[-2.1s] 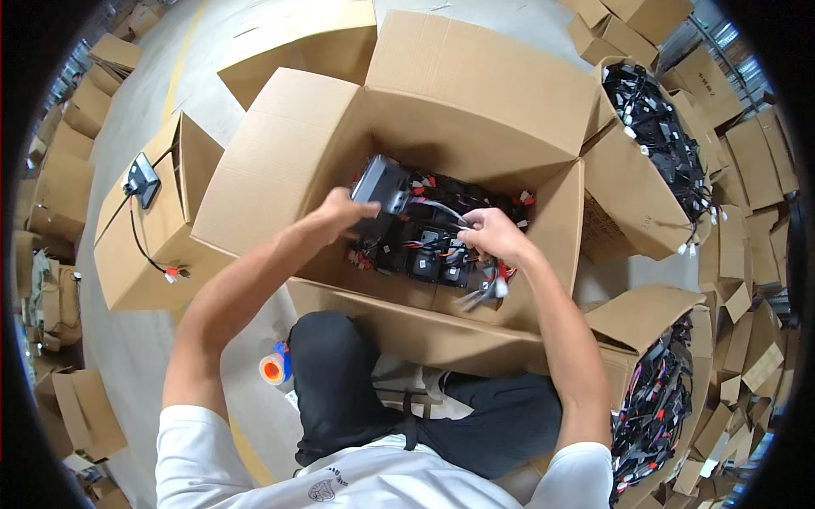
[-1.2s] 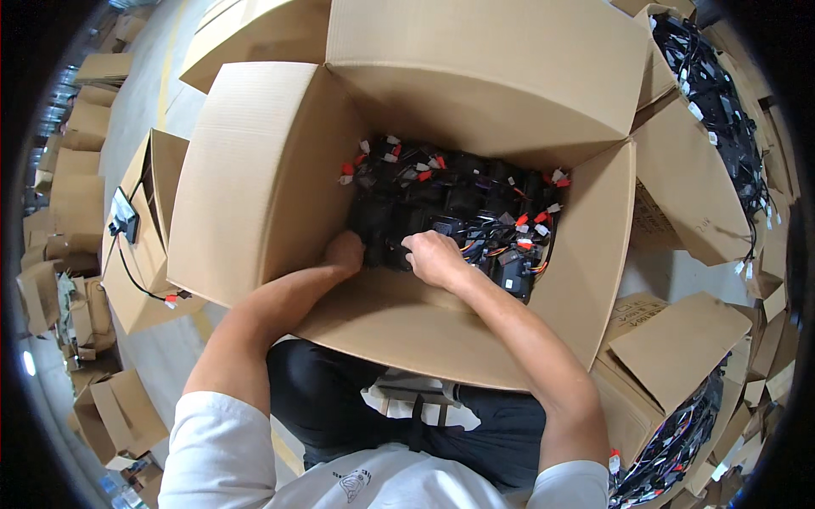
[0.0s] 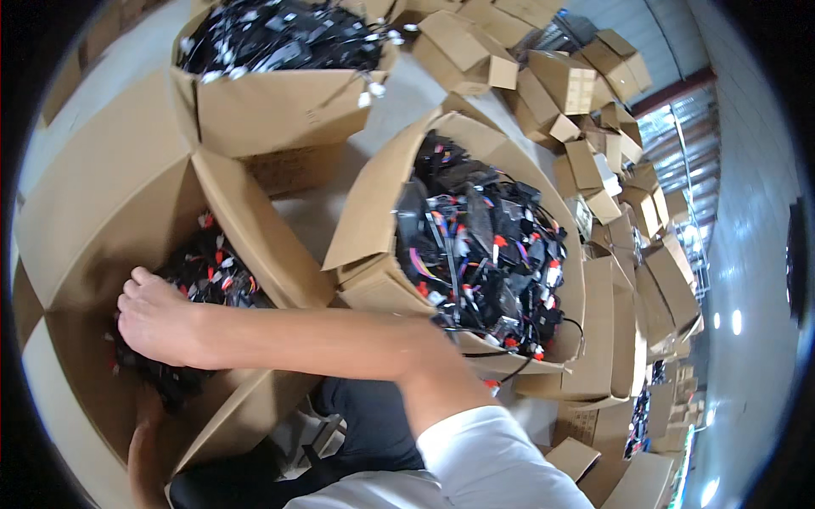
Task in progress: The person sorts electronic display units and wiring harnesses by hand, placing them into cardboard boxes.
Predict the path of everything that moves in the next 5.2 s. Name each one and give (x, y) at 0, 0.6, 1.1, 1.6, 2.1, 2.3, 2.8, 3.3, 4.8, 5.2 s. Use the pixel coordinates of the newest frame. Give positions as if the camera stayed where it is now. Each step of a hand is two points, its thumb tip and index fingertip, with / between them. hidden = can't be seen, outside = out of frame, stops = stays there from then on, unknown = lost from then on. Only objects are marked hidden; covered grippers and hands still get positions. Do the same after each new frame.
black display unit with cable: hidden (559, 259) (684, 154) outside (298, 291) (325, 290) hidden (183, 347) (51, 276) hidden
black display unit with cable: hidden (554, 242) (554, 242) (554, 242) (554, 242) (526, 211) (757, 214) (552, 232) hidden (174, 333)
left hand: (192, 378)/(177, 359) (188, 351)/(179, 326) (299, 307)/(291, 250) (261, 147)/(438, 103) (230, 301)/(254, 270) (260, 306)/(281, 274) unknown
right hand: (184, 320)/(180, 308) (555, 264)/(565, 262) (680, 195)/(692, 187) (674, 182)/(682, 135) (469, 246)/(492, 198) (510, 228)/(524, 206) (748, 215)/(743, 216) (543, 240)/(530, 228) unknown

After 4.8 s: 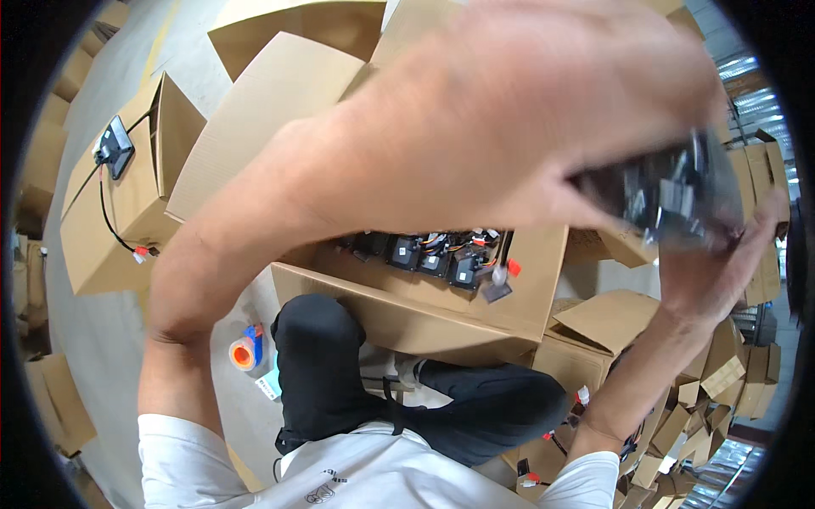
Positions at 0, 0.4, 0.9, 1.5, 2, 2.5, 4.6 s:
black display unit with cable: (662, 201) (461, 202) (357, 256) (367, 247) (340, 262) (338, 254) (338, 254)
left hand: (614, 185)/(659, 121) (375, 162)/(388, 115) (321, 161)/(306, 132) (326, 159)/(313, 132) (321, 162)/(308, 133) (297, 158)/(288, 131) (546, 330)/(552, 306)
right hand: (760, 211)/(710, 149) (495, 238)/(497, 219) (359, 283)/(360, 255) (367, 266)/(373, 251) (348, 274)/(350, 261) (356, 272)/(370, 265) (669, 384)/(671, 378)

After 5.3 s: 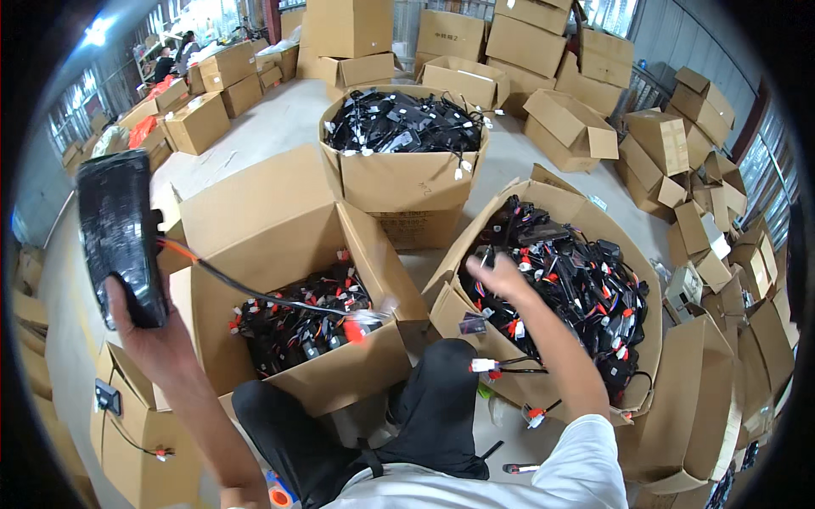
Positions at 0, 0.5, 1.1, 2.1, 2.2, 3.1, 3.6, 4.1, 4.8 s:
black display unit with cable: (122, 239) (326, 283) (263, 304) (232, 319) (213, 306) (314, 333) hidden hidden hidden
black display unit with cable: (481, 265) (419, 231) (295, 321) (247, 335) (225, 324) (307, 321) (335, 377) (333, 374) (317, 366)
left hand: (114, 286)/(121, 263) (285, 293)/(308, 282) (266, 333)/(283, 302) (223, 344)/(245, 321) (210, 342)/(220, 311) (223, 372)/(202, 342) (225, 374)/(209, 352) (222, 368)/(211, 350) (213, 370)/(204, 354)
right hand: (474, 254)/(491, 258) (451, 249)/(444, 216) (336, 345)/(320, 299) (248, 267)/(248, 255) (231, 250)/(230, 241) (309, 298)/(317, 309) (335, 370)/(340, 370) (343, 372)/(353, 362) (510, 214)/(526, 217)

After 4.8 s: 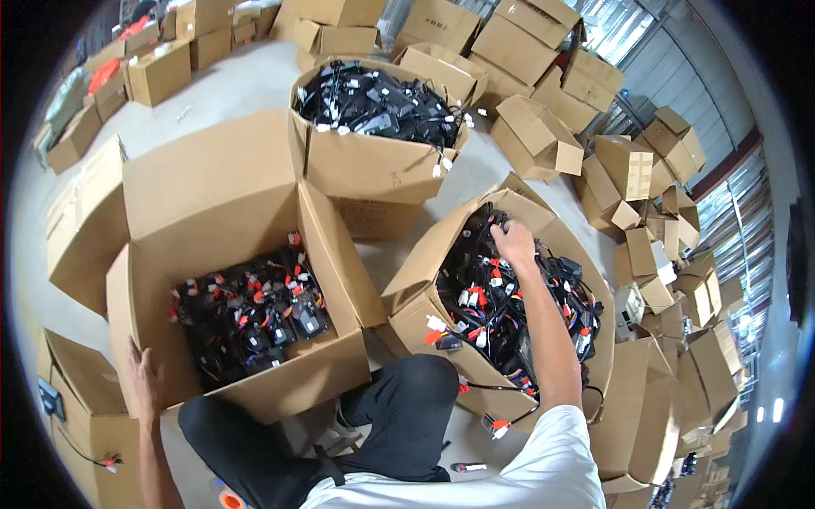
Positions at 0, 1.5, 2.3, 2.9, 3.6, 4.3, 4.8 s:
black display unit with cable: (490, 225) (302, 344) (257, 389) (230, 353) (157, 256) (322, 361) (327, 358)
black display unit with cable: hidden (261, 371) (236, 404) (211, 368) (138, 242) (307, 342) (312, 339)
left hand: (153, 371)/(142, 352) (340, 381)/(333, 355) (259, 359)/(281, 338) (220, 348)/(178, 316) (131, 264)/(135, 255) (305, 355)/(306, 368) (307, 355)/(294, 356)
right hand: (483, 225)/(496, 229) (365, 301)/(333, 313) (362, 321)/(361, 320) (310, 304)/(281, 305) (247, 202)/(257, 190) (314, 266)/(329, 230) (317, 264)/(332, 229)

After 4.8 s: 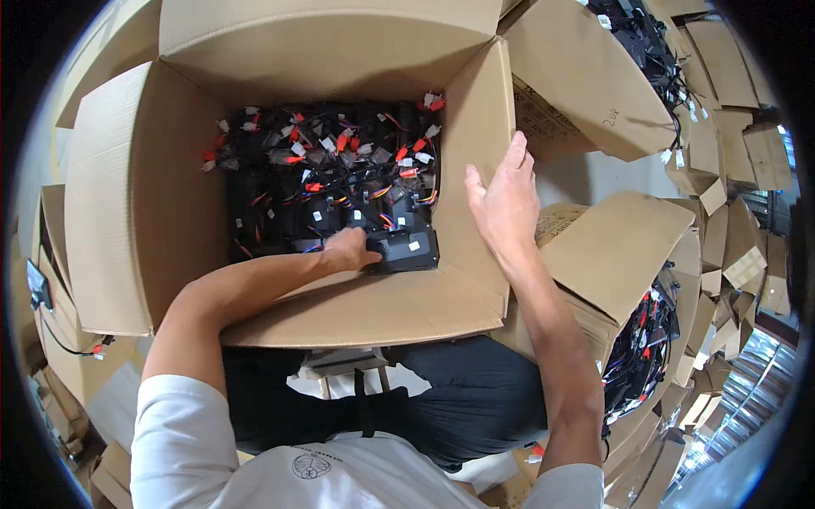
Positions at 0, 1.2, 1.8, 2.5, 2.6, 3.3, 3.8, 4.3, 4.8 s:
black display unit with cable: hidden hidden hidden hidden hidden hidden hidden (681, 433) (591, 441)
left hand: (380, 251)/(360, 242) (438, 200)/(435, 172) (432, 147)/(426, 108) (257, 167)/(238, 141) (229, 190)/(207, 169) (314, 340)/(327, 297) (329, 340)/(337, 295) (406, 379)/(423, 338) (616, 447)/(633, 404)
right hand: (472, 168)/(522, 132) (472, 172)/(522, 135) (470, 171)/(519, 133) (479, 170)/(506, 141) (439, 154)/(472, 116) (654, 315)/(662, 279) (620, 350)/(627, 340) unknown

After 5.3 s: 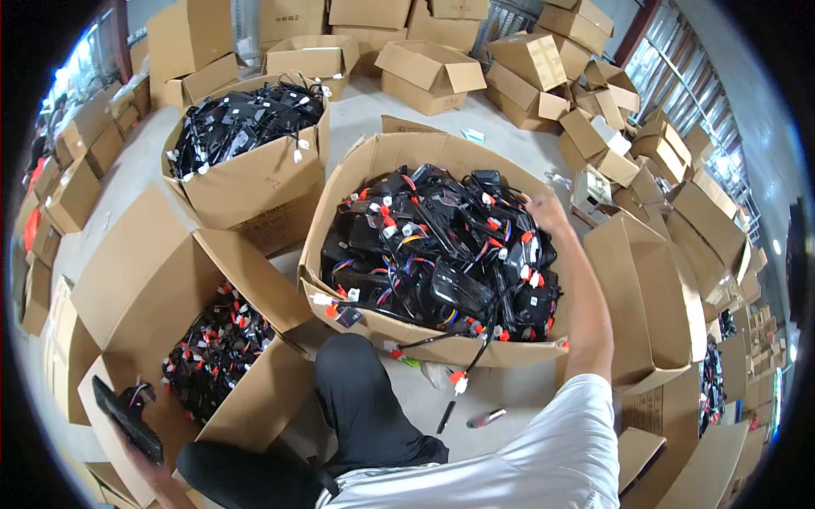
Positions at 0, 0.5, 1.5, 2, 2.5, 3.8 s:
black display unit with cable: (127, 419) (129, 460) (231, 356) (189, 414) (223, 420) (191, 313)
black display unit with cable: hidden hidden (223, 326) (184, 394) (245, 434) (190, 305)
left hand: (114, 412)/(115, 388) (124, 466)/(122, 443) (208, 355)/(235, 329) (207, 427)/(184, 398) (247, 464)/(224, 411) (193, 301)/(197, 301)
right hand: (529, 203)/(536, 207) (506, 203)/(516, 199) (180, 217)/(162, 240) (249, 378)/(235, 372) (243, 441)/(223, 377) (241, 370)/(243, 342)

